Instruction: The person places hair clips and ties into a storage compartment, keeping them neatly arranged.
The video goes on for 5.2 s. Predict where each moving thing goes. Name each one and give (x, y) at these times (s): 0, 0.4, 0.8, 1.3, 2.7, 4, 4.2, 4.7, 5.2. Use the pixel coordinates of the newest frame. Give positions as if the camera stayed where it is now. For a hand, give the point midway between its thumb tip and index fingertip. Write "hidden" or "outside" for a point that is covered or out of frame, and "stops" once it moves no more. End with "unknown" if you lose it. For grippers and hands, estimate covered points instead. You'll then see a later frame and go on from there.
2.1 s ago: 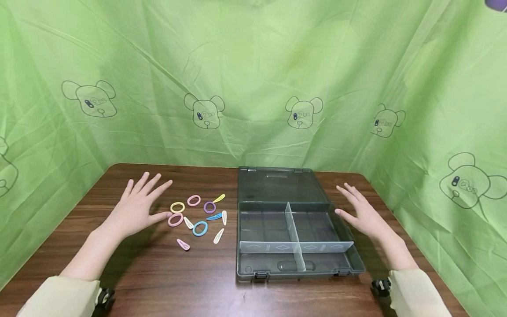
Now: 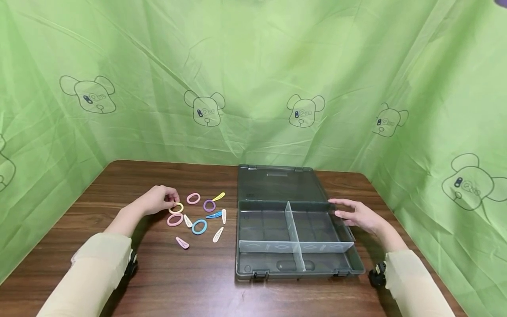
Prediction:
yellow hair tie: (176, 208) (178, 204) (186, 201) (207, 195) (279, 197) (305, 232) (305, 234) stops
left hand: (171, 205) (174, 201) (182, 197) (202, 191) (278, 191) (310, 229) (310, 234) (311, 237) (311, 229)

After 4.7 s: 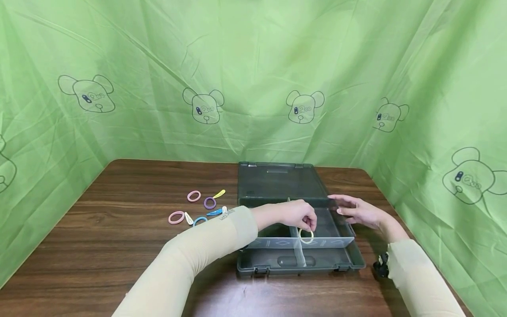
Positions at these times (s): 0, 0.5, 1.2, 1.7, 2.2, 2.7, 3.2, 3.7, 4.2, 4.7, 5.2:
left hand: (311, 233) (312, 225) (299, 215) (282, 218) (252, 212) (220, 206) (198, 207) (183, 213) (175, 213) stops

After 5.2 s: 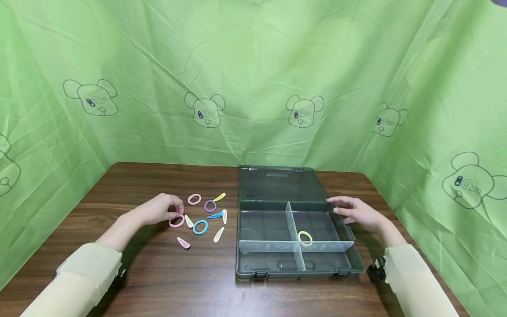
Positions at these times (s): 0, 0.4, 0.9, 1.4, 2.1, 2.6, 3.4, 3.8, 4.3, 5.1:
pink hair tie: (177, 220) (182, 214) (193, 204) (210, 192) (236, 181) (258, 180) (299, 185) (317, 196) (324, 205) (323, 228)
left hand: (175, 218) (182, 211) (192, 200) (210, 188) (234, 175) (257, 174) (301, 180) (318, 191) (327, 201) (326, 225)

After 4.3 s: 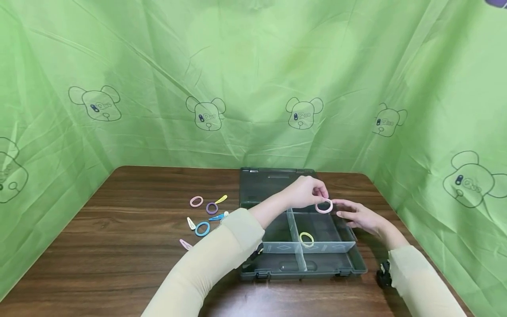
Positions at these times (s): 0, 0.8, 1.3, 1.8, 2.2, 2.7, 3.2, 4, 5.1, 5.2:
pink hair tie: (324, 205) (324, 229) (319, 238) (323, 242) stops
left hand: (327, 202) (327, 226) (324, 236) (327, 240) (326, 240) (326, 240) (321, 239) (289, 237) (225, 206) (221, 205)

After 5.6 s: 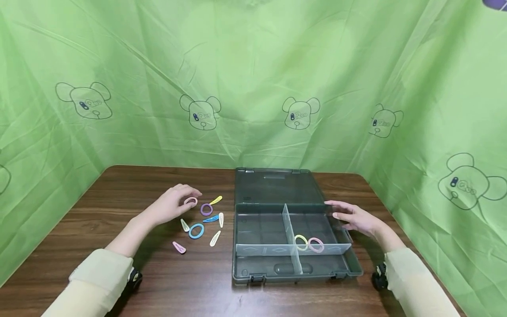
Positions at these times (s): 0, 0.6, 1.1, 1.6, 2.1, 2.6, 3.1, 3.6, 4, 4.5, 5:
pink hair tie: (190, 203) (190, 203) (191, 203) (190, 204) (191, 205) (191, 205) (193, 204) (200, 201) (209, 199) (224, 198) (250, 203)
left hand: (196, 201) (186, 198) (188, 200) (189, 203) (188, 203) (188, 202) (190, 200) (199, 197) (207, 195) (221, 193) (246, 198)

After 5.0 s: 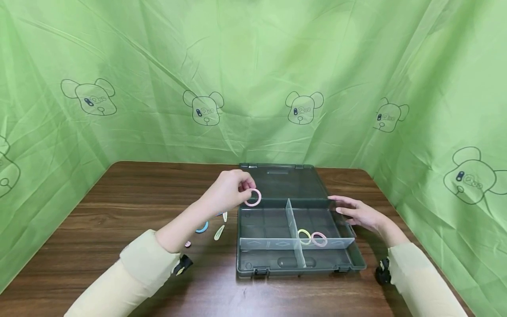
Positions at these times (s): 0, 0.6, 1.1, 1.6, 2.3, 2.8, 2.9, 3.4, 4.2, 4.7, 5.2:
pink hair tie: (253, 197) (282, 202) (304, 208) (322, 213) (327, 220) (332, 227) (333, 229) (334, 234) (332, 232) (335, 238) (335, 239)
left hand: (249, 193) (281, 197) (305, 203) (324, 208) (327, 215) (332, 223) (333, 224) (333, 228) (334, 223) (327, 231) (328, 225)

